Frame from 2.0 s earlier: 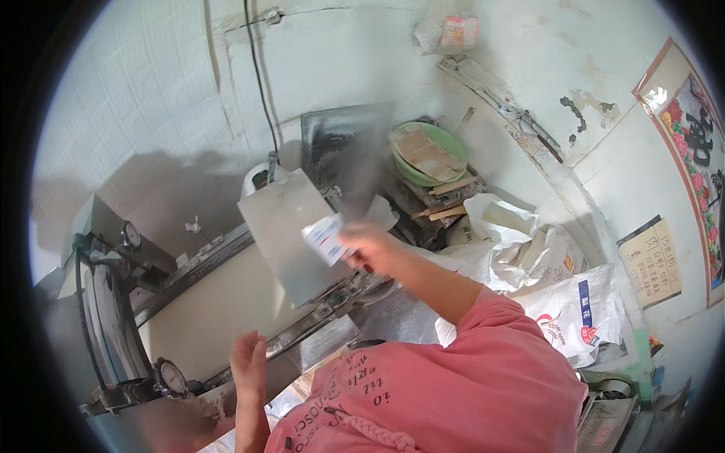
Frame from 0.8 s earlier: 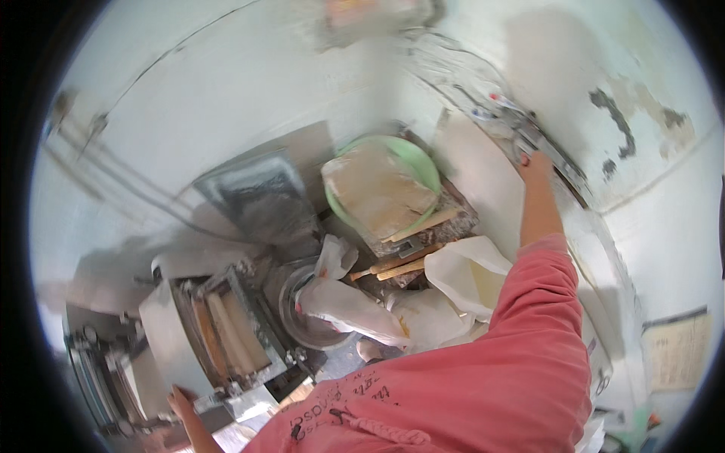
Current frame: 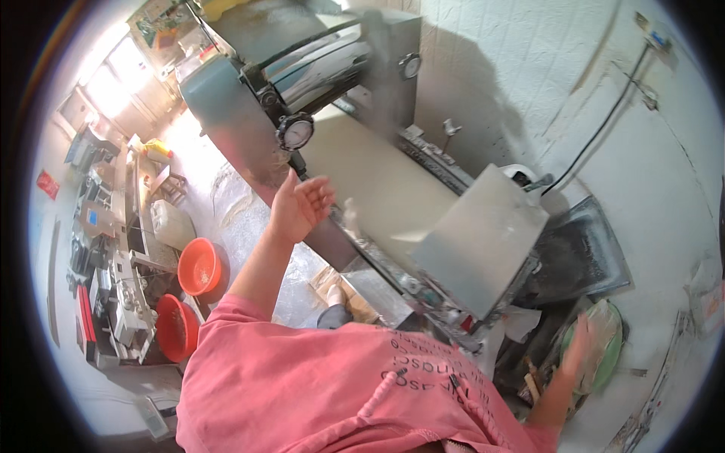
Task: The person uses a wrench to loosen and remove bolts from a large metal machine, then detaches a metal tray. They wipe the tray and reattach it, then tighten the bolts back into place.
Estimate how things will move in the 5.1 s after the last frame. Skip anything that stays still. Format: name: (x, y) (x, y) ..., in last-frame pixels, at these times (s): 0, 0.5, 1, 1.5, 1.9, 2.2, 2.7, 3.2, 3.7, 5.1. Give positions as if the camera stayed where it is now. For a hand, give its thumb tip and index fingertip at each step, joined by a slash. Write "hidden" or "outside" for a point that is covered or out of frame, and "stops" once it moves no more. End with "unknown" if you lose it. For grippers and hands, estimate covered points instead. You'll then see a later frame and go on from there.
black adjustment knob with dial: (296, 131) (301, 139) (294, 136) stops
left hand: (296, 171)/(327, 179) (280, 136)/(321, 137) (269, 129)/(301, 126) (268, 126)/(299, 127) (269, 126)/(299, 135) (267, 133)/(300, 126) stops
right hand: (583, 318)/(580, 317) (410, 134)/(421, 104) (411, 85)/(394, 67) (400, 76)/(396, 58) (380, 72)/(404, 81) (399, 86)/(390, 60) (377, 76)/(408, 73) (378, 70)/(406, 76) (378, 68)/(407, 75) (380, 79)/(408, 58)

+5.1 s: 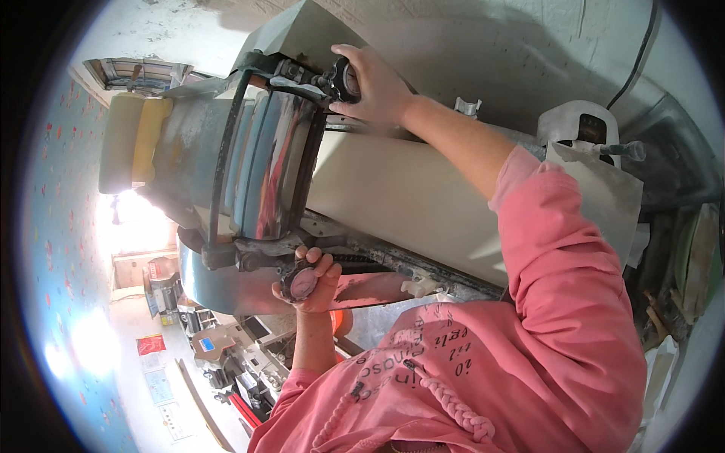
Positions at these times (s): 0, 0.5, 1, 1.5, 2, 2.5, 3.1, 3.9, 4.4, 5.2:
black adjustment knob with dial: (299, 282) (299, 281) (298, 279) (291, 264) (301, 259) (300, 268) (301, 261) (300, 253) stops
right hand: (335, 112)/(343, 58) (319, 101)/(354, 66) (323, 94)/(365, 57) (316, 275)/(281, 286) (312, 268)/(291, 242) (316, 277)/(284, 242) (291, 273)/(311, 242) (291, 273)/(310, 240) (303, 270)/(301, 240) (309, 269)/(299, 236)

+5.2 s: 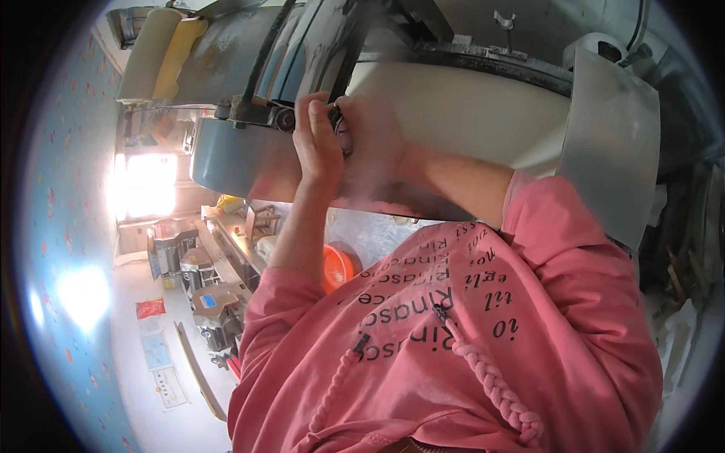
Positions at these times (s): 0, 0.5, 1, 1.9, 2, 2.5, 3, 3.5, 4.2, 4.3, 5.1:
left hand: (319, 98)/(325, 90) (317, 83)/(328, 90) (312, 155)/(307, 125) (313, 127)/(314, 103) (313, 128)/(315, 104) (344, 173)/(300, 144) (333, 126)/(319, 89) (327, 124)/(323, 82) (318, 129)/(317, 91) (318, 126)/(320, 89) (322, 141)/(325, 105)
right hand: (344, 157)/(340, 113) (346, 153)/(330, 116) (346, 124)/(319, 144) (344, 165)/(333, 110) (343, 166)/(333, 110) (346, 131)/(318, 134) (334, 164)/(350, 115) (353, 156)/(327, 109) (346, 152)/(322, 126) (347, 155)/(323, 125) (404, 26)/outside

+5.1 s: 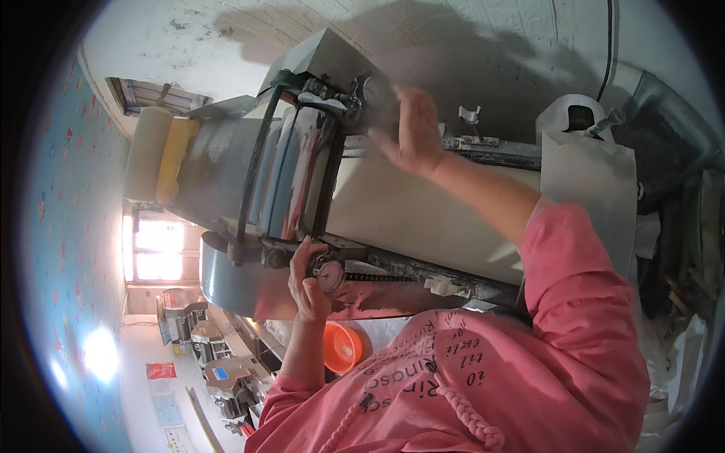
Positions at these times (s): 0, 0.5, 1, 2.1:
left hand: (306, 283)/(307, 238) (309, 283)/(312, 250) stops
right hand: (371, 146)/(387, 93) (346, 115)/(373, 93) (365, 90)/(347, 102) (355, 122)/(361, 83)

